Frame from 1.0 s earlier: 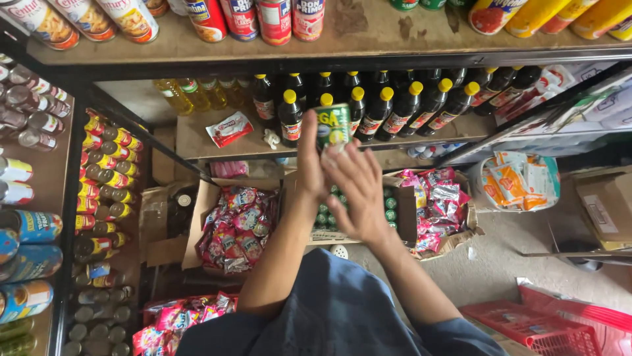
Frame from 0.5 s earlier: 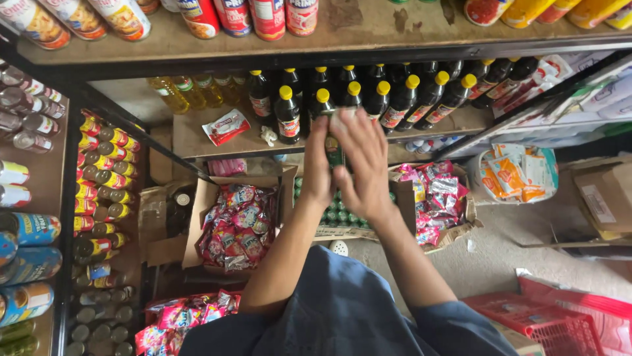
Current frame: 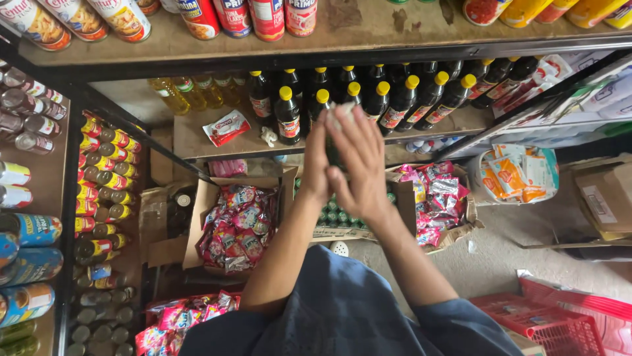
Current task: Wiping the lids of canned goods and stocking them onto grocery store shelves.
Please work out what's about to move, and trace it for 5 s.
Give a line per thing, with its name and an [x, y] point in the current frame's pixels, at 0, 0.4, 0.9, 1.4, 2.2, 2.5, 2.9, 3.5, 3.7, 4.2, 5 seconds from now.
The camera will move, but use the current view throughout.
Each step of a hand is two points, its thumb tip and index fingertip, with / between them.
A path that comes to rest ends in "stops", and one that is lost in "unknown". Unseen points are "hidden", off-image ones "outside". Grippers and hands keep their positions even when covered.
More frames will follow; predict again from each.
green sardine can: [333, 150] [335, 149] [329, 121] [330, 122] [344, 141] [336, 142] [332, 138] [349, 139] [351, 135] [360, 142] [501, 222]
small white wiping tissue: [341, 110] [345, 111] [325, 143] [330, 145] [384, 140] [349, 139] [345, 139] [335, 155] [334, 144] [351, 144] [532, 213]
left hand: [328, 117]/[350, 110] [334, 113]/[351, 102] [308, 109]/[317, 116] [308, 112]/[325, 115] [375, 165]/[351, 119] [353, 154]/[340, 117] [347, 138]/[331, 113] [360, 144]/[350, 121] [360, 139]/[348, 120] [369, 145]/[364, 123] [502, 245]/[530, 214]
right hand: [330, 173]/[327, 123] [334, 172]/[331, 122] [325, 199]/[319, 151] [326, 197]/[320, 154] [382, 146]/[387, 139] [363, 146]/[351, 136] [354, 157]/[337, 144] [348, 168]/[330, 152] [344, 169]/[335, 139] [361, 150]/[351, 147] [534, 224]/[526, 215]

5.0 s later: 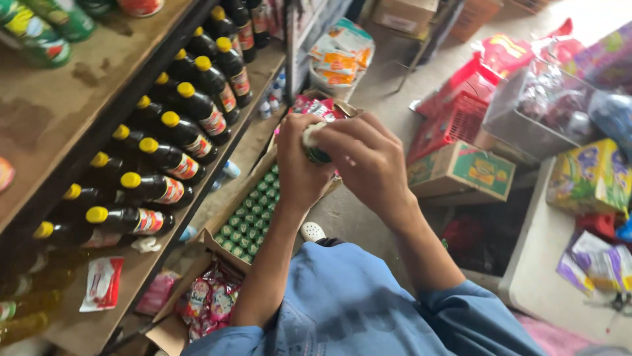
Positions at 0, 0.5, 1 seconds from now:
green sardine can: [317, 144] [287, 168] [185, 229]
small white wiping tissue: [312, 133] [270, 160] [168, 248]
left hand: [337, 154]/[321, 122] [309, 171]/[289, 145] [211, 226]/[165, 216]
right hand: [322, 138]/[311, 140] [281, 159]/[274, 160] [177, 242]/[172, 258]

